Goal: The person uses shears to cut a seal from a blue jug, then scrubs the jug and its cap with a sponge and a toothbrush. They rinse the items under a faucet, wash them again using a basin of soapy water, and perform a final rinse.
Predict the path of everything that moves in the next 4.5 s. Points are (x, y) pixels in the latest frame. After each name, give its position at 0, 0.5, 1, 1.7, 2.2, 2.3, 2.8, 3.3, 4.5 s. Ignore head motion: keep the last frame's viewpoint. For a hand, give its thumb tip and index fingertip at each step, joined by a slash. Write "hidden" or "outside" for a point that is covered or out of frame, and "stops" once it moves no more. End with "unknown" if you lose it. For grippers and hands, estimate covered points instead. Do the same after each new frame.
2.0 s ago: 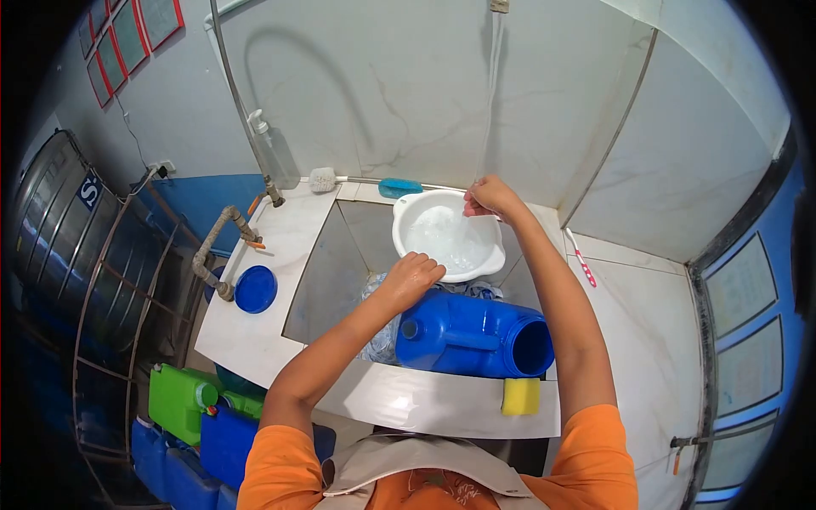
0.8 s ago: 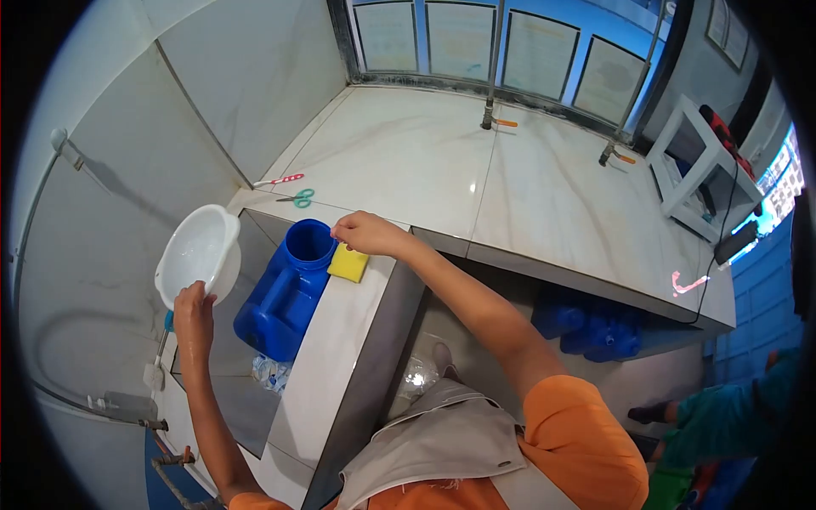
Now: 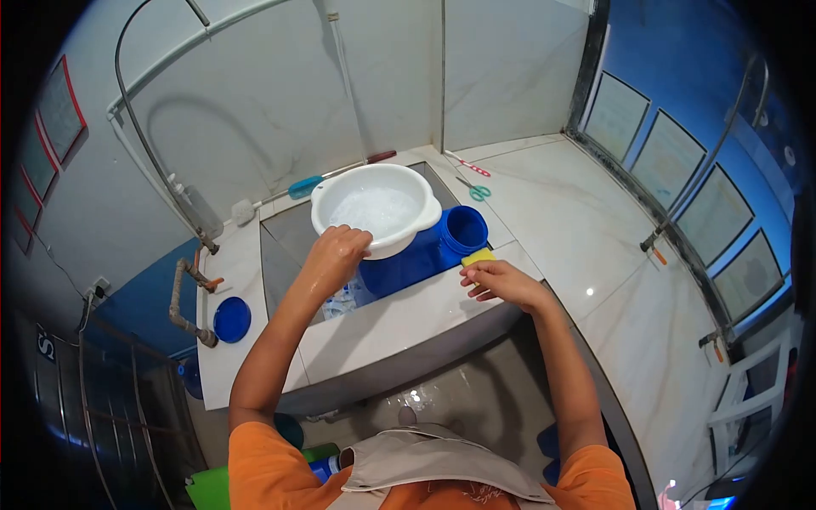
white plastic basin: (374, 210) (345, 162) (361, 165) (371, 162) (378, 166) (379, 169) (381, 168) (425, 218) outside
left hand: (367, 251)/(364, 247) (347, 190)/(341, 187) (361, 193)/(358, 188) (373, 175)/(355, 158) (369, 179)/(369, 184) (369, 182)/(370, 186) (370, 180)/(369, 185) (400, 245)/(401, 230) outside
right hand: (470, 268)/(463, 274) (437, 254)/(431, 258) (442, 190)/(436, 197) (400, 163)/(396, 159) (408, 163)/(405, 159) (406, 163)/(407, 162) (452, 176)/(451, 176) (521, 269)/(514, 265) outside

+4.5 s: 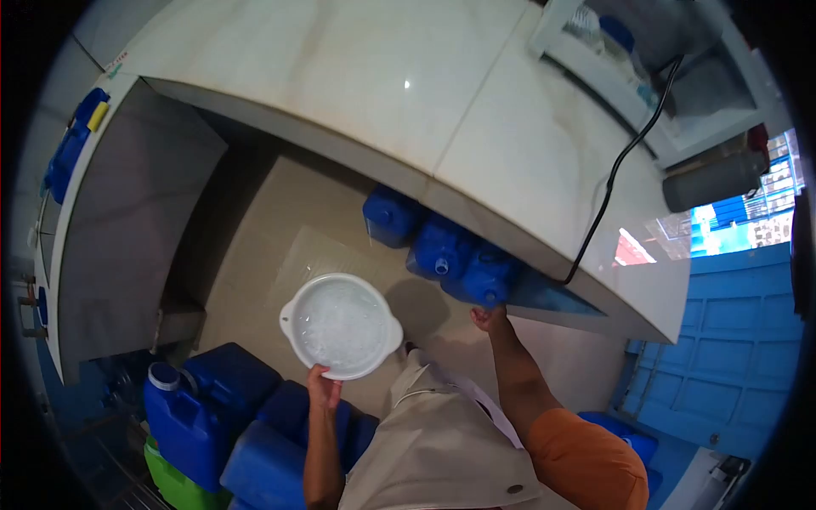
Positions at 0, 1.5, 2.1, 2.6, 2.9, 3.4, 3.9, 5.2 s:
white plastic basin: (340, 326) (460, 330) (464, 328) (454, 332) (452, 338) (436, 362) (431, 375) (424, 341)
blue water jug with lid: (485, 277) (492, 272) (490, 273) (484, 277) (481, 285) (474, 305) (467, 320) (486, 285)
left hand: (327, 362)/(328, 343) (446, 349)/(439, 331) (450, 347)/(441, 330) (442, 353)/(433, 337) (440, 359)/(430, 342) (425, 382)/(416, 366) (418, 395)/(411, 379) (412, 370)/(405, 351)
right hand: (502, 287)/(482, 302) (489, 301)/(481, 293) (487, 276)/(492, 267) (503, 244)/(503, 242) (497, 259)/(502, 255) (477, 302)/(483, 295) (465, 320)/(472, 314) (495, 287)/(505, 276)

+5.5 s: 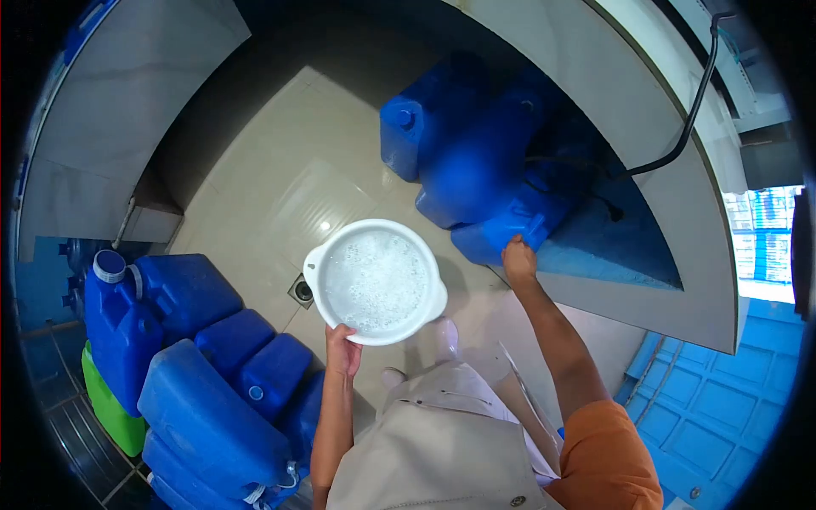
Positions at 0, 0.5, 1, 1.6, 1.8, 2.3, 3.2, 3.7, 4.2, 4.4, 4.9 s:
white plastic basin: (375, 282) (326, 277) (288, 231) (96, 132) hidden hidden hidden hidden hidden hidden hidden
left hand: (353, 325)/(347, 300) (311, 331)/(306, 302) (285, 297)/(284, 267) (95, 204)/(120, 181) unknown
right hand: (502, 244)/(518, 239) (505, 253)/(519, 253) (499, 235)/(510, 249) (87, 68)/(102, 74) (75, 129)/(90, 106) unknown

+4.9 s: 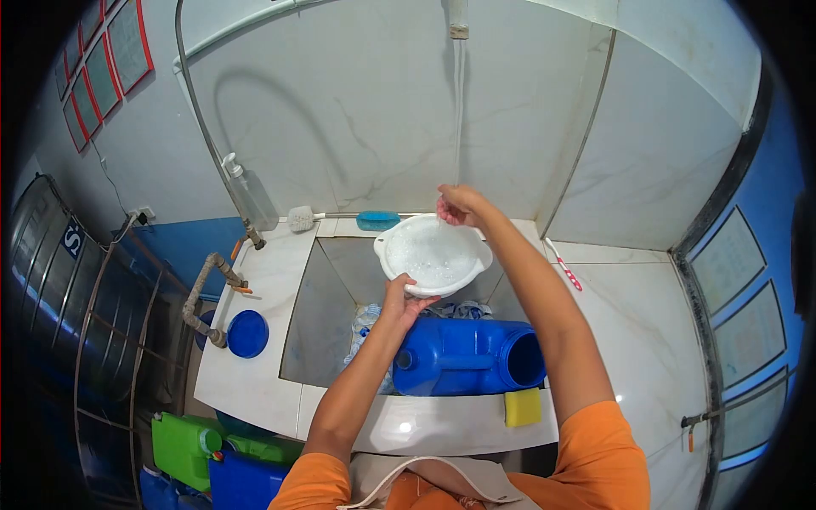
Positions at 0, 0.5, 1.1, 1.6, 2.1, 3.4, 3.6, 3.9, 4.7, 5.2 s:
white plastic basin: (433, 255) (429, 258) (417, 254) (325, 253) (272, 248) stops
open blue water jug: (465, 356) (465, 356) (465, 356) (465, 356) (465, 356) (450, 307) (450, 307) (447, 309) stops
left hand: (415, 275)/(421, 268) (412, 277)/(416, 271) (393, 273)/(401, 267) (306, 271)/(317, 264) (268, 266)/(266, 260) (455, 249)/(449, 237) (457, 249)/(453, 237) (453, 255)/(453, 245) (466, 258)/(459, 240) (458, 251)/(448, 253)
right hand: (442, 197)/(441, 201) (454, 215)/(444, 217) (447, 198)/(443, 201) (448, 208)/(444, 214) (446, 212)/(442, 219) (448, 214)/(444, 220) (450, 218)/(443, 222) (450, 219)/(444, 225) (447, 228)/(442, 232) (446, 219)/(441, 225)

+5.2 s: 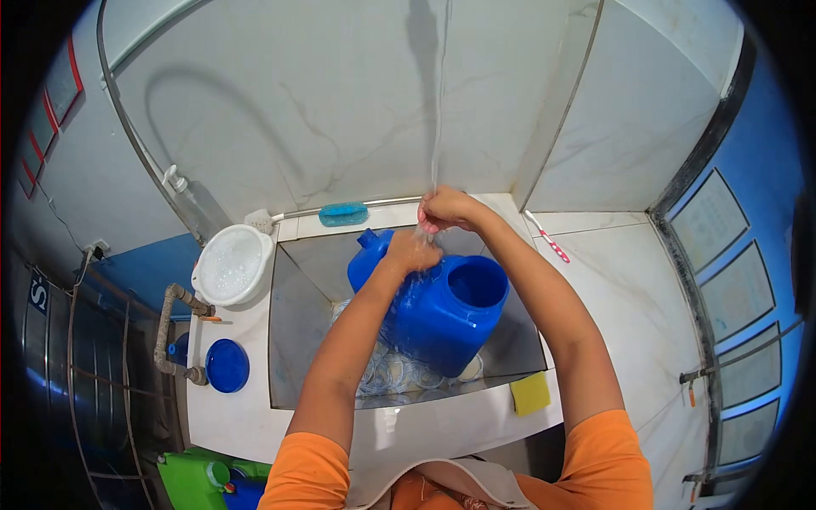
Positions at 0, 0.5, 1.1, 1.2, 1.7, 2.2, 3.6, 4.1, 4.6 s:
open blue water jug: (431, 303) (388, 315) (405, 301) (415, 299) (434, 297) (425, 307) (443, 228) (461, 228) (462, 230)
left hand: (440, 242)/(429, 244) (345, 287)/(341, 299) (402, 259)/(389, 250) (423, 251)/(409, 244) (452, 255)/(442, 237) (441, 254)/(424, 266) (212, 300)/(214, 299) (178, 295)/(180, 289) (178, 298)/(180, 292)
right hand: (425, 209)/(421, 216) (421, 218)/(417, 225) (413, 203)/(406, 214) (412, 196)/(405, 208) (415, 210)/(412, 215) (435, 240)/(443, 228) (423, 295)/(414, 284) (429, 299)/(418, 288) (433, 298)/(420, 287)

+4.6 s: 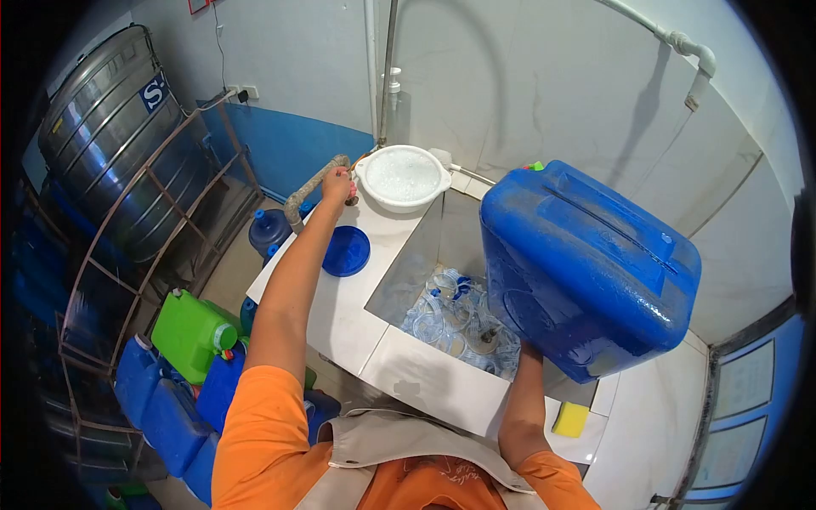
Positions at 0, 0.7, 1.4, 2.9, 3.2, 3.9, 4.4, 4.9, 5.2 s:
open blue water jug: (587, 268) (578, 267) (586, 243) (447, 316) stops
round blue jug cap: (344, 251) (344, 251) (344, 251) (504, 223) (566, 281) (598, 291) (611, 304) (618, 282) (621, 291)
pink and white toothbrush: (645, 315) (645, 315) (645, 315) (645, 315) (645, 315) (625, 293) (647, 299) (637, 316) (635, 320)
orange valve handle: (348, 191) (349, 191) (359, 205) stops
left hand: (347, 167)/(350, 165) (353, 173)/(351, 176) (440, 215)/(438, 197) (513, 212)/(509, 216) (581, 256)/(577, 264) (604, 293)/(605, 285) (620, 302)/(620, 292) (619, 268)/(617, 266) (619, 276)/(619, 275)
right hand: (548, 302)/(542, 289) (552, 307)/(544, 294) (563, 304)/(552, 287) (488, 312)/(492, 313) (587, 233)/(584, 236) (625, 308)/(622, 306) (645, 315)/(640, 311) (635, 328)/(639, 319) (629, 334)/(638, 321)

